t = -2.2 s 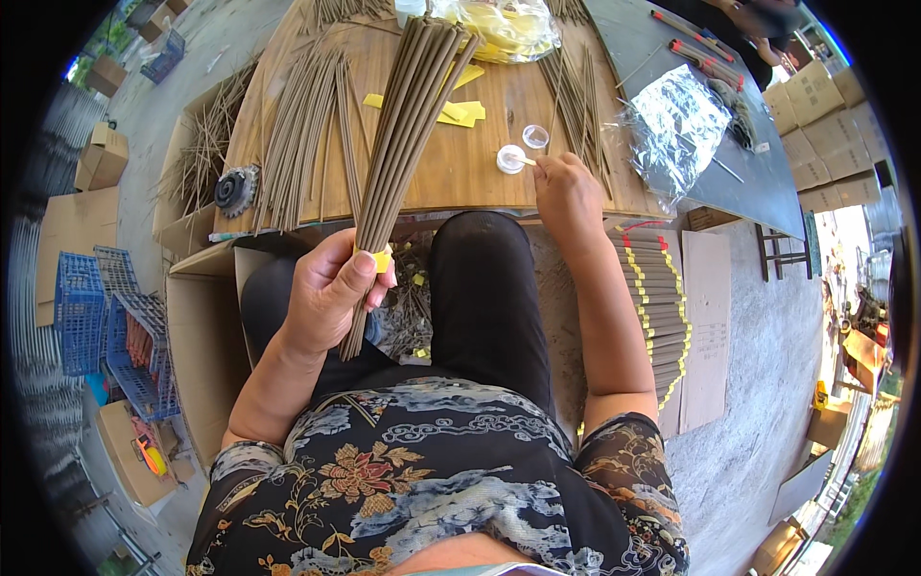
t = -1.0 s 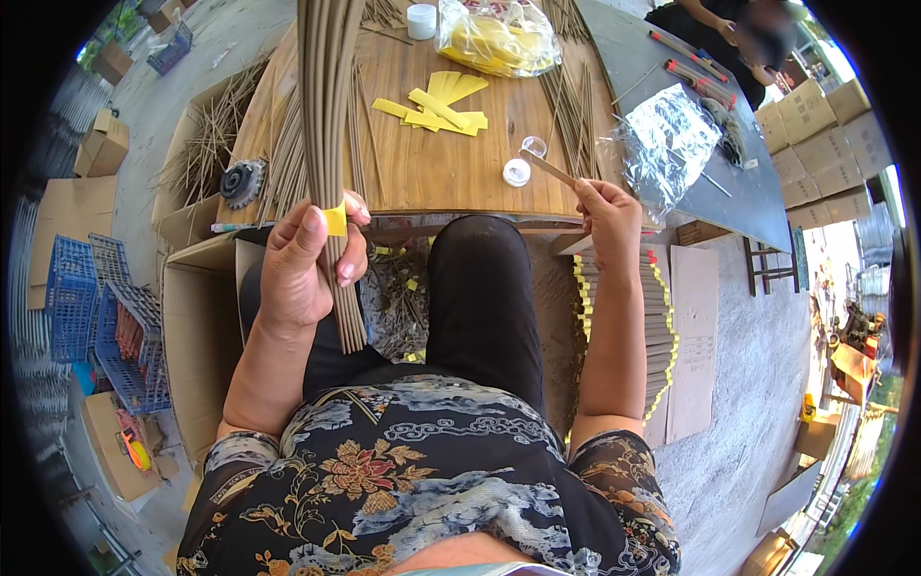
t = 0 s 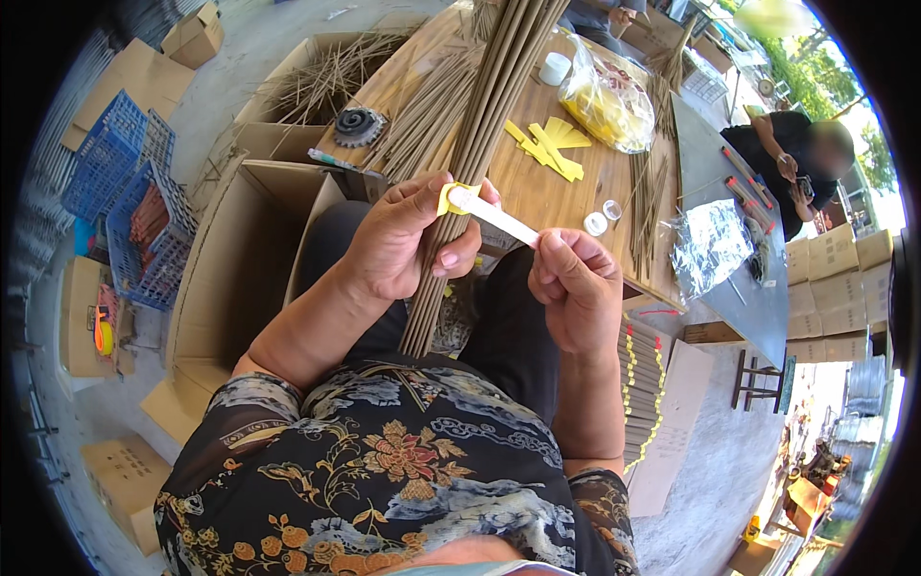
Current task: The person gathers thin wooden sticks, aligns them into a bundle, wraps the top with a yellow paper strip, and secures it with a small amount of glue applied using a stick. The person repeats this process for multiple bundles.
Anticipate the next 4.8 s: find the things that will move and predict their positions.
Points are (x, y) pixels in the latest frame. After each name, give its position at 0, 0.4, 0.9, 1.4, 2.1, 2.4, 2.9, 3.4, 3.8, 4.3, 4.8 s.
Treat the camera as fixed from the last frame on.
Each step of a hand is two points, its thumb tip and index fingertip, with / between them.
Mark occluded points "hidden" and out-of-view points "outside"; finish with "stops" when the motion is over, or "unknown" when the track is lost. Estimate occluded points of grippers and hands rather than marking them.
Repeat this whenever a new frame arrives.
bundle of thin wooden sticks: (469, 158) (453, 159) (437, 157) (436, 154) (432, 161) (430, 162) (430, 165) (436, 150) (483, 162) (513, 186) (519, 229)
flat glue applicator stick: (499, 219) (473, 231) (488, 227) (484, 234) (466, 229) (453, 236) (455, 235) (559, 209) (605, 214) stops
yellow paper strip: (456, 199) (444, 196) (430, 194) (429, 197) (423, 193) (421, 186) (423, 186) (430, 178) (477, 186) (512, 211) (505, 259)
left hand: (433, 170)/(494, 198) (414, 167)/(477, 201) (401, 165)/(470, 186) (399, 165)/(471, 184) (396, 169)/(472, 184) (394, 166)/(472, 179) (395, 166)/(469, 182) (401, 153)/(461, 171) (462, 166)/(489, 191) (504, 193)/(518, 208) (486, 240)/(527, 259)
right hand: (555, 236)/(537, 243) (539, 245)/(522, 249) (530, 270)/(542, 243) (528, 275)/(539, 251) (513, 279)/(520, 262) (497, 287)/(504, 269) (503, 282)/(507, 269) (577, 261)/(590, 243) (603, 240)/(608, 225) (569, 239)/(596, 204) (492, 274)/(489, 222)

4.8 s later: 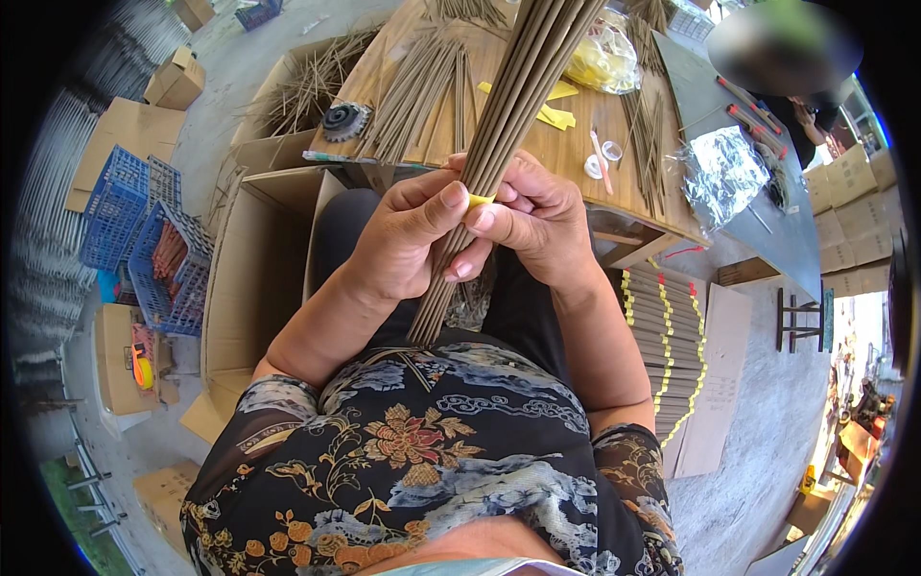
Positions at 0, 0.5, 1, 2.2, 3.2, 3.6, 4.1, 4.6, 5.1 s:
bundle of thin wooden sticks: (486, 166) (466, 162) (440, 143) (389, 137) (391, 195) (396, 195) (398, 191) (400, 190) (406, 192)
yellow paper strip: (479, 199) (457, 193) (438, 165) (401, 154) hidden hidden (433, 266) stops
left hand: (449, 180)/(501, 193) (430, 163)/(485, 186) (407, 145)/(460, 162) (398, 104)/(400, 103) (322, 53)/(354, 54) (316, 50)/(340, 50) (341, 51)/(395, 50) (368, 76)/(395, 61) (375, 68)/(393, 68)
right hand: (469, 216)/(460, 168) (472, 194)/(456, 176) (483, 165)/(452, 135) (419, 230)/(446, 224) (372, 223)/(396, 232) (381, 231)/(401, 231) (371, 208)/(385, 218) (381, 203)/(387, 201) (385, 205)/(398, 199)

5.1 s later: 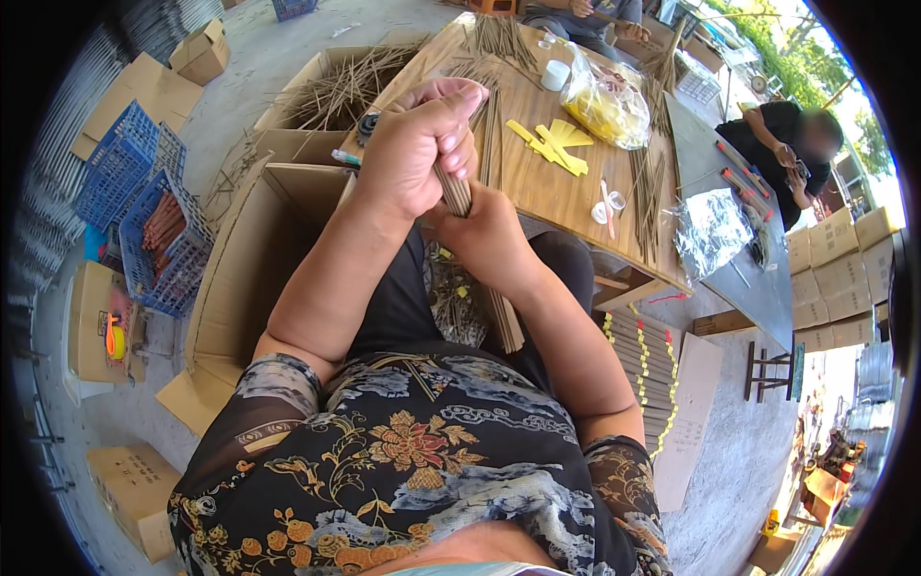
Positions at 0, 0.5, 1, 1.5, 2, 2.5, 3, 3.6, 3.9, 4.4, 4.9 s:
bundle of thin wooden sticks: (459, 204) (461, 205) (451, 206) (460, 202) (453, 207) (474, 184) (455, 158) (475, 162) (434, 227) (406, 288) (408, 308)
yellow paper strip: (480, 275) (481, 276) hidden hidden hidden hidden hidden hidden hidden (365, 307) (366, 327)
left hand: (467, 89)/(479, 94) (466, 93)/(491, 91) (460, 98)/(469, 88) (463, 97)/(483, 76) (469, 100)/(478, 89) (457, 102)/(454, 82) (505, 137)/(492, 121) (500, 161)/(493, 112) (502, 213)/(502, 182) (496, 222)/(495, 254) (477, 249)/(474, 282)
right hand: (429, 214)/(439, 211) (428, 224)/(435, 226) (430, 214)/(436, 206) (432, 212)/(438, 204) (430, 215)/(436, 204) (446, 191)/(452, 186) (445, 201)/(461, 173) (506, 205)/(526, 158) (497, 191)/(514, 181) (499, 210)/(506, 220) (480, 259)/(482, 253)

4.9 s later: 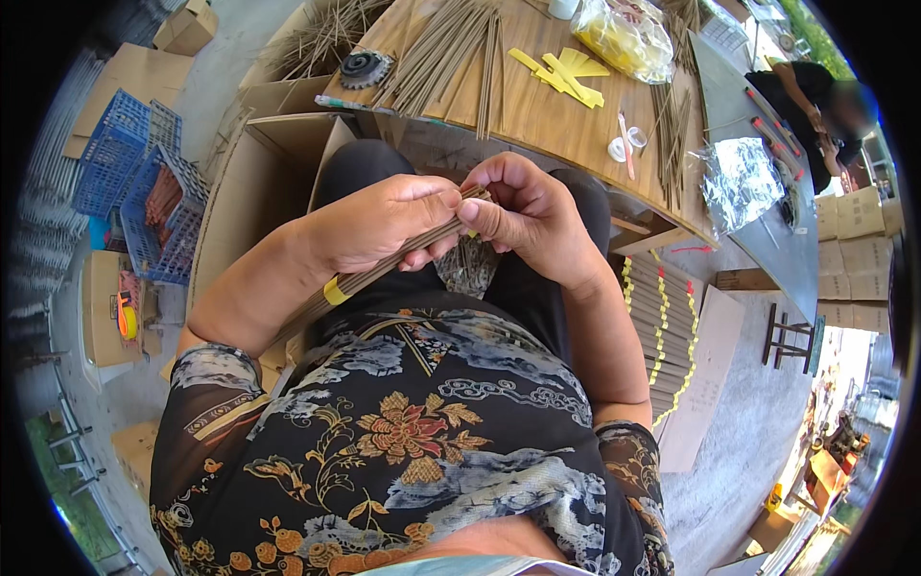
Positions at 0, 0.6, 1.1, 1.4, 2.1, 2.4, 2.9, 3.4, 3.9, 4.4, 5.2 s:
bundle of thin wooden sticks: (383, 265) (391, 247) (377, 195) (380, 192) (384, 196) (384, 196) (391, 198) (395, 224) (395, 234) (419, 222) (430, 211)
yellow paper strip: (335, 291) (349, 266) (339, 223) (342, 216) (344, 221) (343, 223) (344, 244) hidden hidden hidden hidden
yellow paper strip: (567, 85) (567, 85) (567, 85) (554, 85) (549, 81) (556, 81) (454, 137) (444, 162) (447, 170) stops
left hand: (461, 192)/(462, 231) (456, 180)/(460, 217) (422, 139)/(429, 168) (427, 140)/(433, 167) (432, 145)/(436, 173) (434, 145)/(439, 173) (430, 145)/(449, 163) (438, 170)/(460, 173) (434, 172)/(460, 178) (439, 173)/(461, 208) (430, 163)/(457, 200)
right hand: (466, 205)/(471, 197) (462, 192)/(462, 181) (549, 90)/(557, 80) (550, 94)/(554, 88) (551, 86)/(555, 87) (559, 81)/(560, 78) (467, 142)/(472, 148) (452, 172)/(471, 183) (450, 177)/(475, 188) (451, 184)/(492, 183) (452, 184)/(482, 172)

